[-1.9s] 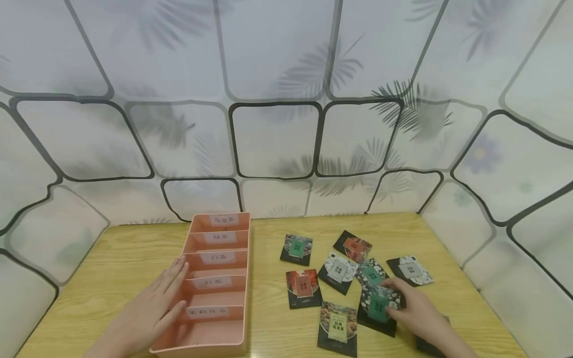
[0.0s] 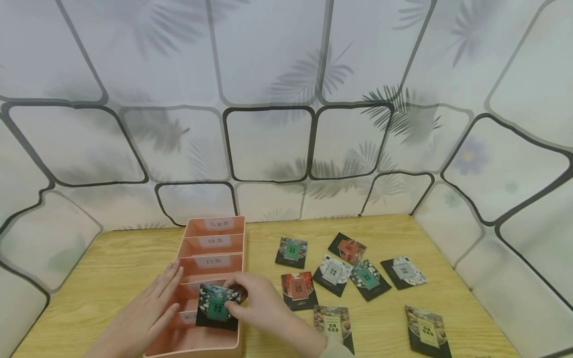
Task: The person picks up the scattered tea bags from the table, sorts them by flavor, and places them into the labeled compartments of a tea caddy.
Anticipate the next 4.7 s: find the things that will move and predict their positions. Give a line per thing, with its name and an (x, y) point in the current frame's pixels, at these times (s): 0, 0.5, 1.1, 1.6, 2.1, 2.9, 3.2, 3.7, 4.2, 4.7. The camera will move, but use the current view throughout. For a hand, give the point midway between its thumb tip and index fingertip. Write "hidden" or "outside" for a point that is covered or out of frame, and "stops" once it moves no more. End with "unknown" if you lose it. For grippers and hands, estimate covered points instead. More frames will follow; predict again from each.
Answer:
dark green tea bag: (218, 306) (216, 317) stops
right hand: (224, 297) (223, 308) (223, 309) (239, 286) (279, 259) (354, 241) (366, 244) (369, 251) (369, 255) (367, 259)

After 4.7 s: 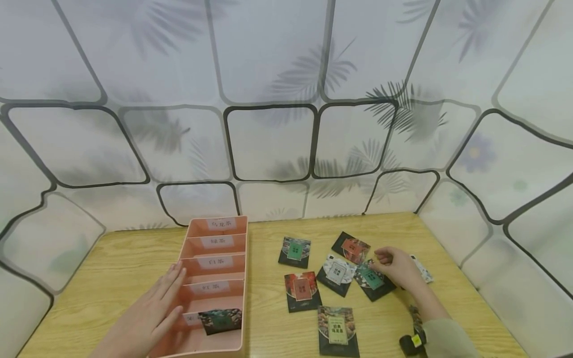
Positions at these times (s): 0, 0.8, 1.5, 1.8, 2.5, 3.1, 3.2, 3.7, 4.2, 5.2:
dark green tea bag: (374, 279) (375, 279) (379, 276) (381, 273) (370, 259) (333, 252) (325, 252) (286, 258) (249, 279) (217, 317)
right hand: (371, 259) (369, 265) (380, 257) (382, 252) (371, 240) (342, 234) (335, 234) (300, 241) (266, 259) (235, 294)

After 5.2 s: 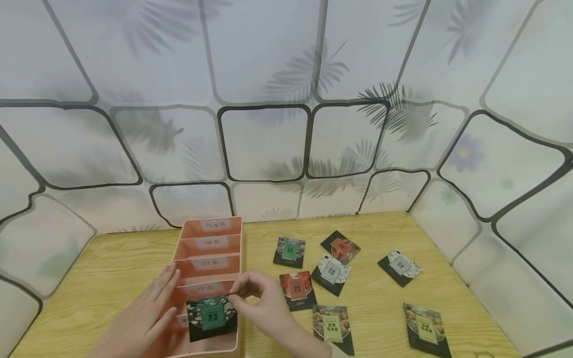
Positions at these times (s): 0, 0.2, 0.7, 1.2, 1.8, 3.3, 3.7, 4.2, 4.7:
right hand: (230, 294) (229, 292) (228, 301) (228, 312) (229, 310) (287, 256) (297, 261) (299, 267) (297, 275)

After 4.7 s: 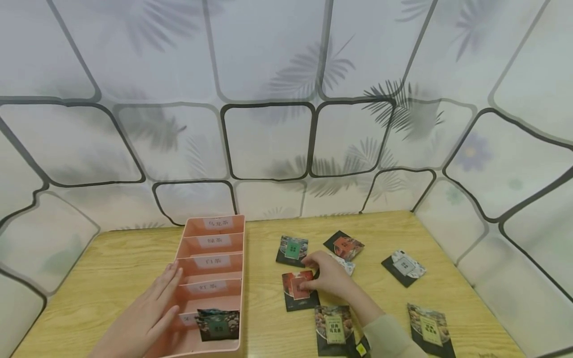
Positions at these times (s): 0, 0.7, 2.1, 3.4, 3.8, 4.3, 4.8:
red tea bag: (300, 290) (300, 290) (298, 287) (249, 261) (225, 275) (220, 278) (220, 282)
right hand: (300, 274) (300, 281) (296, 270) (251, 248) (229, 260) (224, 264) (226, 272)

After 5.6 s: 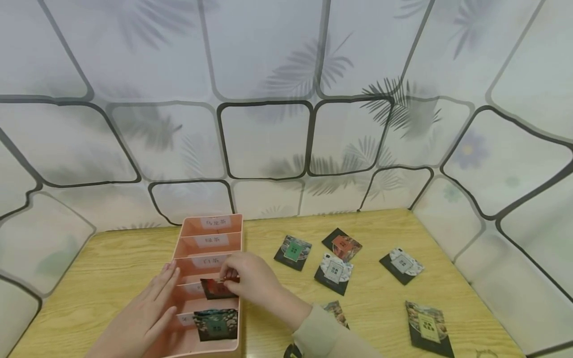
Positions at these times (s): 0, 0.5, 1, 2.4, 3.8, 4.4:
right hand: (224, 279) (225, 273) (247, 248) (345, 218) (357, 238) (354, 241)

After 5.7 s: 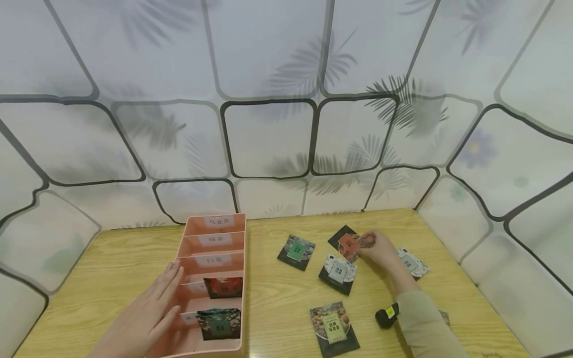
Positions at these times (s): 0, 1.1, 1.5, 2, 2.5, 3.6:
red tea bag: (346, 244) (352, 236) (348, 234) (332, 229) (303, 231) (239, 260)
right hand: (359, 244) (364, 231) (356, 222) (335, 216) (305, 215) (238, 242)

